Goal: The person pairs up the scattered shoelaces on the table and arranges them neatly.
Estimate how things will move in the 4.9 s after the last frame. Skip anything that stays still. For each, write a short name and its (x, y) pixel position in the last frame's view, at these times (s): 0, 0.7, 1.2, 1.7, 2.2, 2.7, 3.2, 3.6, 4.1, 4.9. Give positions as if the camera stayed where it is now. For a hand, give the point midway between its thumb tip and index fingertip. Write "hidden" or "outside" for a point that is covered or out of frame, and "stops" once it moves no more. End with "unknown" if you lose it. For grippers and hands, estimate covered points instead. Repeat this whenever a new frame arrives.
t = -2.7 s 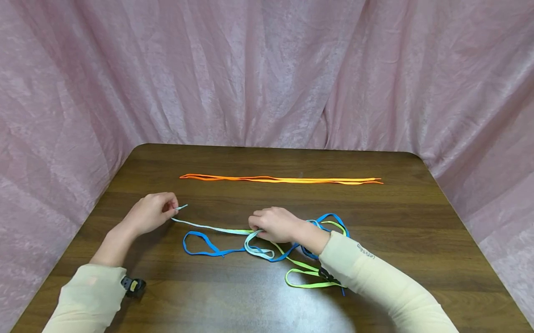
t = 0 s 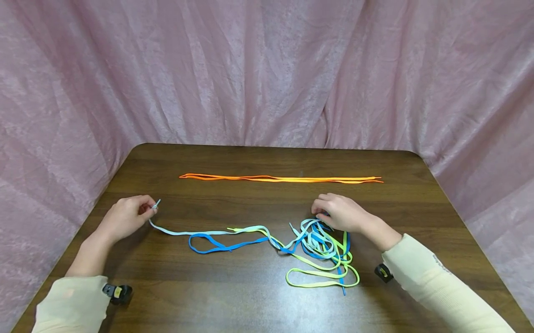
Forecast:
light blue shoelace: (261, 228) (261, 228) (257, 228) (256, 230) (254, 214) (256, 215) (260, 208) (260, 207) stops
right hand: (312, 215) (273, 217) (263, 231) (265, 228) (268, 213) (287, 213) (306, 208) (325, 205) (345, 205) (366, 199)

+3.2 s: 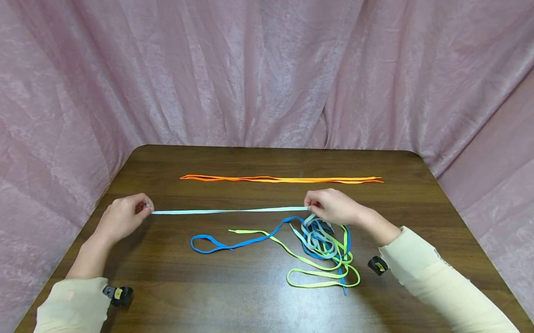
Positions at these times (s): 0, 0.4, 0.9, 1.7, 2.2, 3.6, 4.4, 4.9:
light blue shoelace: (260, 209) (260, 208) (262, 209) (264, 206) (269, 204) (280, 192) stops
left hand: (150, 208) (149, 208) (148, 209) (151, 209) (155, 207) (175, 188) (179, 186) (179, 187)
right hand: (306, 208) (324, 206) (345, 205) (366, 199) (377, 200) (380, 192) stops

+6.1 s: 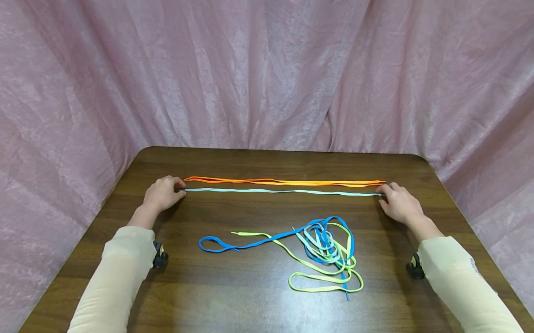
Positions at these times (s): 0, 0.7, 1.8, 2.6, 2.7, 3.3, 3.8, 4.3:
left hand: (183, 190) (206, 193) (273, 227) (297, 240) (297, 239) (296, 239) (299, 229) (290, 224)
right hand: (375, 196) (356, 207) (343, 221) (336, 228) (336, 228) (329, 234) (320, 241) (320, 247)

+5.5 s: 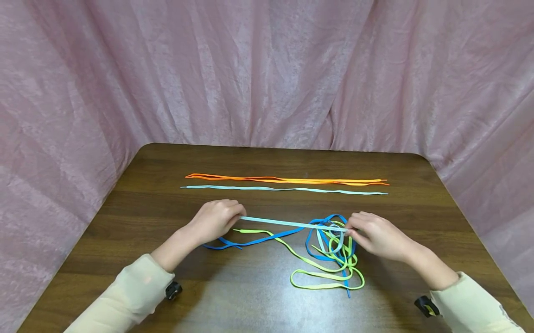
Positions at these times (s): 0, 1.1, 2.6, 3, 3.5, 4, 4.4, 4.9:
light blue shoelace: (321, 228) (291, 220) (278, 211) (279, 212) (282, 211) (284, 203) (285, 197) (285, 194)
left hand: (240, 216) (194, 208) (169, 202) (168, 203) (172, 204) (177, 198) (181, 191) (183, 188)
right hand: (343, 234) (360, 229) (382, 220) (384, 218) (387, 213) (387, 206) (387, 200) (385, 196)

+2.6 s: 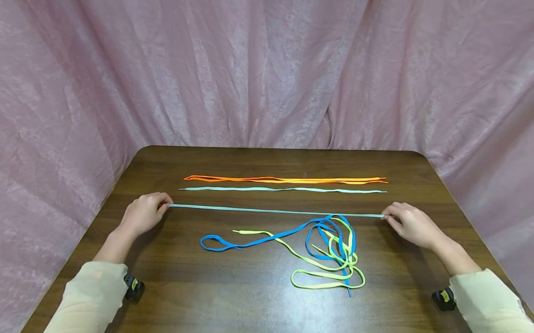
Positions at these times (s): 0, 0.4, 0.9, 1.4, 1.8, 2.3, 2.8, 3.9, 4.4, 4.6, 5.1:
light blue shoelace: (277, 211) (278, 212) (281, 211) (284, 203) (284, 196) (284, 193) stops
left hand: (168, 204) (167, 205) (171, 205) (176, 199) (180, 193) (181, 189) (182, 188) (185, 190) (181, 190) (182, 190) (200, 198)
right hand: (381, 218) (384, 216) (386, 211) (386, 204) (386, 198) (384, 194) (382, 193) (379, 194) (378, 193) (374, 193) (360, 196)

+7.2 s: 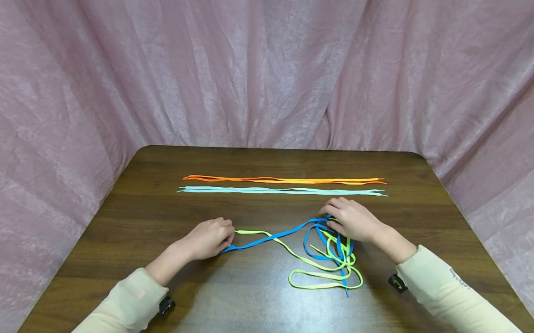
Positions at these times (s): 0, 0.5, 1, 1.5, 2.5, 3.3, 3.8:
dark blue shoelace: (285, 233) (285, 233) (285, 233) (284, 236) (275, 215) (272, 214) (271, 213)
left hand: (225, 242) (222, 230) (215, 224) (204, 221) (179, 214) (168, 213) (164, 212)
right hand: (320, 219) (320, 218) (318, 220) (319, 220) (342, 212) (359, 210) (371, 210)

